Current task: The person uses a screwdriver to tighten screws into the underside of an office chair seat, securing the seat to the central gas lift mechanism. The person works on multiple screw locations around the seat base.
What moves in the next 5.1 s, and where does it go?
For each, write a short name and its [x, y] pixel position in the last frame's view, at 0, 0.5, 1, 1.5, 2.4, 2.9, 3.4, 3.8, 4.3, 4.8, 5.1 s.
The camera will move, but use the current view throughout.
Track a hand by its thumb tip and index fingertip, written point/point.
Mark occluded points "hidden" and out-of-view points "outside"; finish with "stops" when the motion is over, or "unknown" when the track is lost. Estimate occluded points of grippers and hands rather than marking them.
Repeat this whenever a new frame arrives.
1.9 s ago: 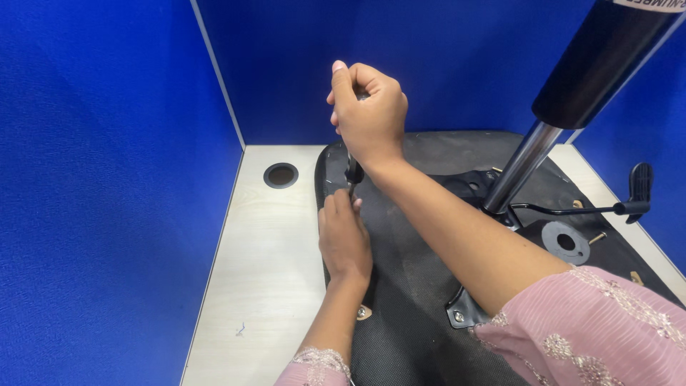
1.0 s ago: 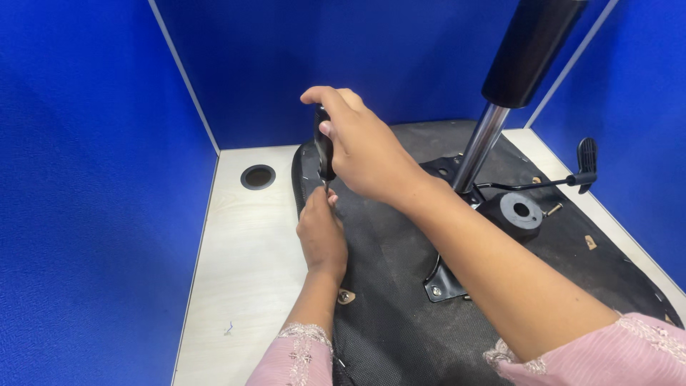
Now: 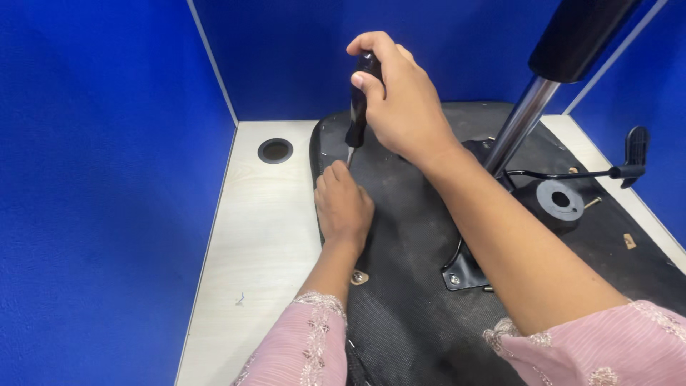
black-handled screwdriver: [358, 113] [362, 121] [350, 116] [337, 110] [353, 107] [361, 115] [367, 118] [373, 120] [358, 123] [357, 124] [365, 123]
left hand: [355, 185]/[345, 171] [351, 192]/[341, 159] [356, 185]/[342, 156] [356, 181]/[337, 157] [351, 171]/[349, 170] [352, 167]/[348, 172] [356, 167]/[351, 166] [354, 169]/[349, 173] [350, 167]/[346, 171] [349, 170]/[347, 170] [351, 189]/[350, 172]
right hand: [359, 75]/[356, 49] [342, 79]/[369, 64] [346, 90]/[343, 71] [319, 80]/[331, 65] [352, 77]/[350, 47] [347, 90]/[364, 61] [354, 88]/[359, 61] [384, 80]/[379, 47] [342, 80]/[384, 70] [332, 73]/[386, 95] [352, 74]/[397, 120]

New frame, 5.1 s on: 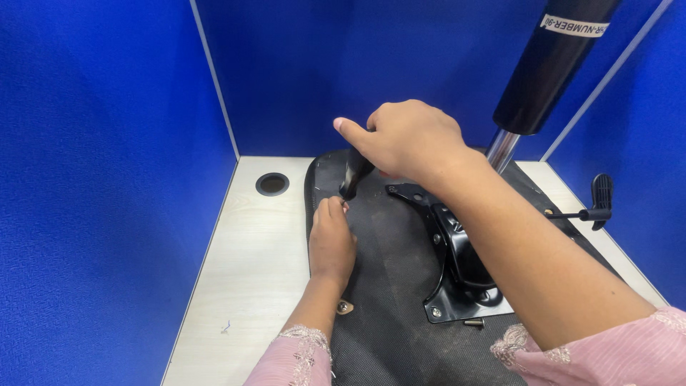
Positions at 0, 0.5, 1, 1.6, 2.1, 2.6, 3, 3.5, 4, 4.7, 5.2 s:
black-handled screwdriver: [356, 168] [360, 175] [358, 176] [356, 179] [337, 172] [344, 192] [343, 173] [345, 168] [338, 168] [342, 169] [349, 165]
left hand: [343, 227]/[343, 211] [346, 212]/[341, 209] [343, 222]/[341, 209] [342, 218]/[339, 209] [339, 216]/[337, 206] [342, 213]/[335, 211] [340, 219]/[332, 210] [341, 213]/[334, 214] [342, 204]/[339, 211] [347, 205]/[339, 204] [352, 204]/[340, 196]
right hand: [345, 126]/[385, 167] [388, 167]/[365, 150] [379, 161]/[362, 151] [348, 134]/[376, 136] [331, 152]/[320, 137] [351, 151]/[359, 140] [329, 145]/[347, 144] [341, 133]/[373, 136] [312, 136]/[339, 113] [336, 147]/[343, 134] [350, 127]/[346, 118]

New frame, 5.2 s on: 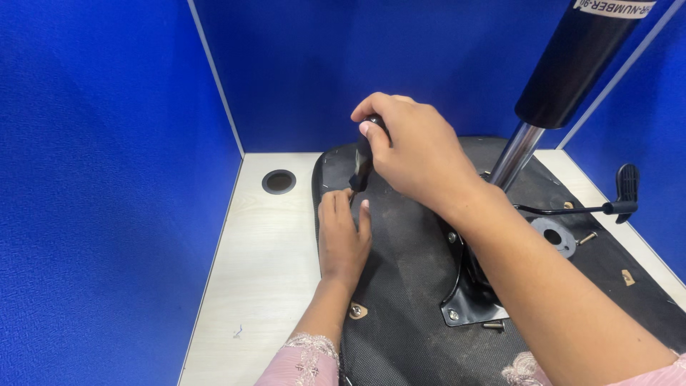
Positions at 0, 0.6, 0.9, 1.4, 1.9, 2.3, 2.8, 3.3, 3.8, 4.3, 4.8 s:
black-handled screwdriver: [362, 162] [360, 173] [349, 175] [357, 170] [354, 174] [348, 175] [352, 169] [362, 166] [348, 173] [339, 182] [335, 176]
left hand: [364, 201]/[351, 193] [357, 205]/[353, 202] [354, 205]/[352, 211] [346, 226]/[345, 210] [356, 213]/[345, 211] [354, 200]/[346, 208] [352, 203]/[344, 203] [353, 204]/[349, 208] [354, 202]/[347, 208] [353, 206]/[345, 206] [357, 213]/[348, 206]
right hand: [363, 121]/[357, 112] [363, 151]/[347, 115] [354, 188]/[344, 115] [349, 135]/[365, 91] [326, 147]/[350, 144] [346, 126]/[341, 119] [355, 150]/[336, 132] [355, 137]/[368, 120] [346, 155]/[322, 116] [328, 162]/[332, 149] [328, 163]/[330, 135]

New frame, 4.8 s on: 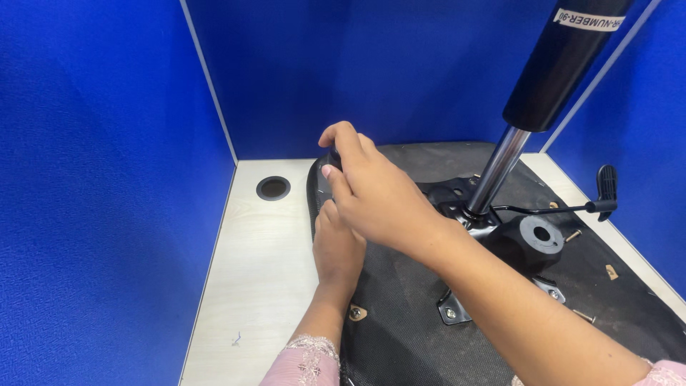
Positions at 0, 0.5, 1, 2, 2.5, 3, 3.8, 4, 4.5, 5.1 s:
black-handled screwdriver: [332, 180] [374, 170] [357, 169] [364, 168] [360, 173] [378, 174] [367, 174] [361, 174] [355, 169] [368, 170]
right hand: [326, 168]/[327, 140] [377, 144]/[395, 135] [359, 141]/[353, 125] [356, 133]/[386, 124] [366, 156]/[361, 148] [374, 123]/[402, 147] [357, 145]/[389, 147] [355, 137]/[388, 143] [365, 151]/[352, 127] [364, 141]/[373, 129]

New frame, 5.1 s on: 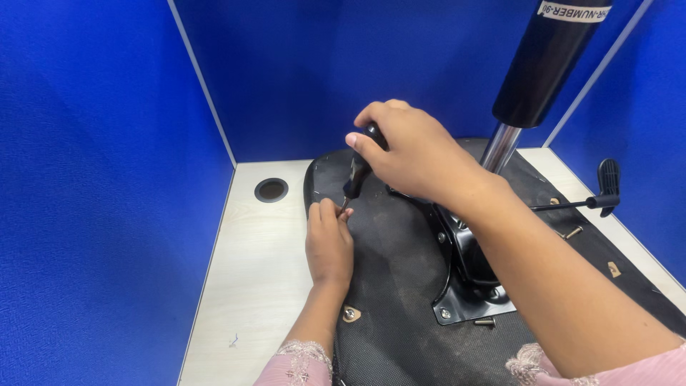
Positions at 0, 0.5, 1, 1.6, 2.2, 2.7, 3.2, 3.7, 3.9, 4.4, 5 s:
black-handled screwdriver: [359, 169] [361, 169] [357, 165] [341, 161] [336, 162] [337, 168] [337, 167] [345, 175] [348, 173] [341, 176] [346, 171]
left hand: [348, 208]/[339, 217] [349, 210]/[340, 218] [344, 218]/[339, 216] [342, 224]/[337, 211] [339, 214]/[339, 216] [342, 210]/[340, 213] [342, 212]/[339, 212] [343, 216]/[342, 216] [343, 217]/[342, 217] [337, 218]/[334, 219] [343, 215]/[339, 223]
right hand: [354, 141]/[364, 128] [370, 149]/[363, 133] [350, 133]/[365, 125] [336, 132]/[331, 116] [335, 128]/[337, 120] [320, 138]/[341, 125] [329, 143]/[325, 124] [340, 155]/[338, 129] [342, 154]/[334, 136] [326, 145]/[333, 116] [339, 146]/[356, 139]

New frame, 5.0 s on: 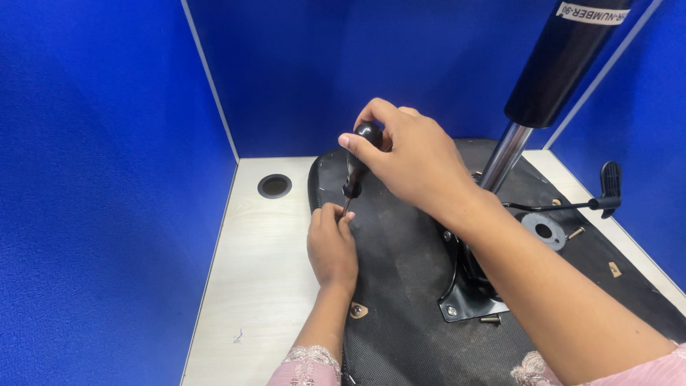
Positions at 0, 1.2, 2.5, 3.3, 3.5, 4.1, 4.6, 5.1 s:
black-handled screwdriver: [356, 168] [364, 174] [366, 174] [374, 174] [379, 183] [390, 176] [369, 172] [351, 179]
right hand: [350, 143]/[366, 135] [363, 151]/[365, 131] [362, 163]/[371, 139] [361, 144]/[369, 145] [363, 150]/[373, 145] [401, 126]/[409, 132] [356, 151]/[353, 130] [326, 129]/[358, 142]

